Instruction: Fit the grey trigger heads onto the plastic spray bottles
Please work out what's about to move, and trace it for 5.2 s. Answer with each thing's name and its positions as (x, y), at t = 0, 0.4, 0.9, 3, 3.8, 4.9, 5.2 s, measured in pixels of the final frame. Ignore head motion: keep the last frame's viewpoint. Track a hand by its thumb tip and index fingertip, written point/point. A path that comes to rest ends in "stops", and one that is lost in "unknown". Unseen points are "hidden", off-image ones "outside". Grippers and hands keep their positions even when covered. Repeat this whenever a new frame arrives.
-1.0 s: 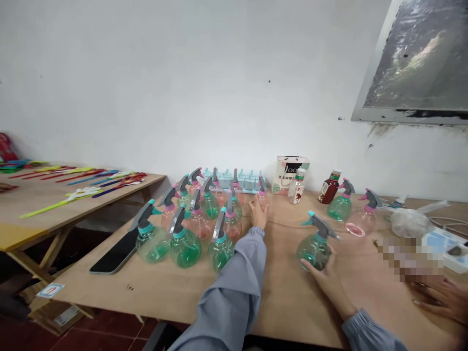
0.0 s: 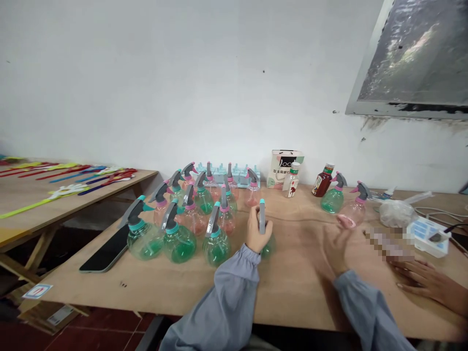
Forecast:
green spray bottle with teal collar: (263, 239) (266, 247) (268, 247) (252, 208) stops
pink spray bottle with grey trigger: (352, 212) (352, 212) (353, 209) (279, 246) (264, 241) (268, 246) (265, 245)
green spray bottle with pink collar: (333, 198) (333, 198) (333, 198) (333, 198) (328, 200) (299, 224) (299, 223)
left hand: (267, 222)/(265, 211) (273, 218)/(269, 216) (264, 209)/(265, 221) (284, 228)/(276, 214) (268, 222)/(268, 220) (267, 219)/(266, 229) (267, 219)/(265, 227)
right hand: (323, 226)/(337, 217) (354, 208)/(379, 207) (339, 211)/(365, 211) (281, 259)/(289, 231) (322, 188)/(334, 189) (294, 218)/(302, 216) (294, 219)/(303, 216)

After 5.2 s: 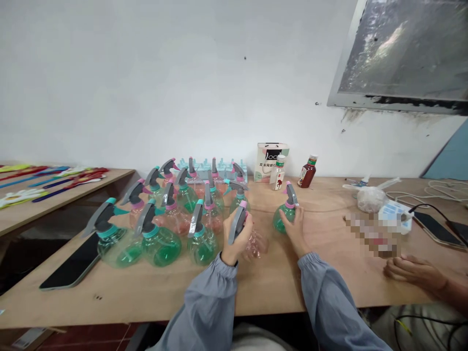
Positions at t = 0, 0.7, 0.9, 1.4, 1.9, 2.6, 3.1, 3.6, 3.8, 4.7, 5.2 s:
pink spray bottle with grey trigger: (250, 240) (244, 241) (242, 237) (234, 228) (231, 224) (232, 225) (232, 225) (233, 224) (233, 225) (234, 224) (238, 226)
green spray bottle with pink collar: (285, 214) (285, 217) (284, 220) (279, 223) (264, 230) (260, 236) (260, 239) (272, 232) (276, 228) (313, 190) (307, 190)
left hand: (253, 213)/(252, 221) (250, 213)/(249, 215) (254, 213)/(245, 202) (244, 216)/(232, 208) (241, 214)/(227, 205) (239, 217)/(230, 209) (239, 217)/(231, 209) (239, 218)/(232, 209) (239, 217)/(232, 210) (240, 219)/(233, 210) (243, 226)/(238, 214)
right hand: (281, 210)/(289, 207) (281, 211)/(288, 208) (280, 212)/(288, 209) (274, 205)/(276, 198) (267, 209)/(265, 202) (267, 206)/(265, 206) (265, 206)/(263, 205) (274, 204)/(273, 198) (275, 204)/(279, 198) (308, 187)/(319, 184) (248, 231)/(260, 205)

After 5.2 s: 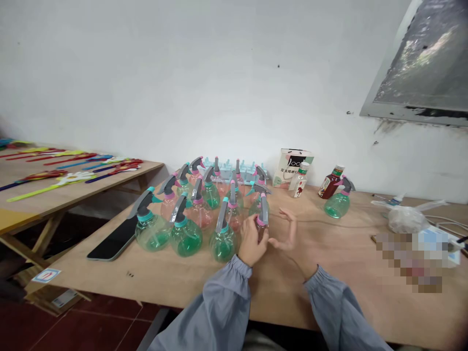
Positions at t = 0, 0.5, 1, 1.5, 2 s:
pink spray bottle with grey trigger: (260, 229) (267, 235) (271, 242) stops
left hand: (265, 231)/(260, 218) (263, 235)/(266, 221) (253, 232)/(257, 222) (241, 240)/(245, 236) (231, 227)/(214, 216)
right hand: (270, 236)/(284, 212) (261, 217)/(263, 205) (275, 211)/(273, 215) (275, 212)/(272, 215) (269, 215)/(267, 214)

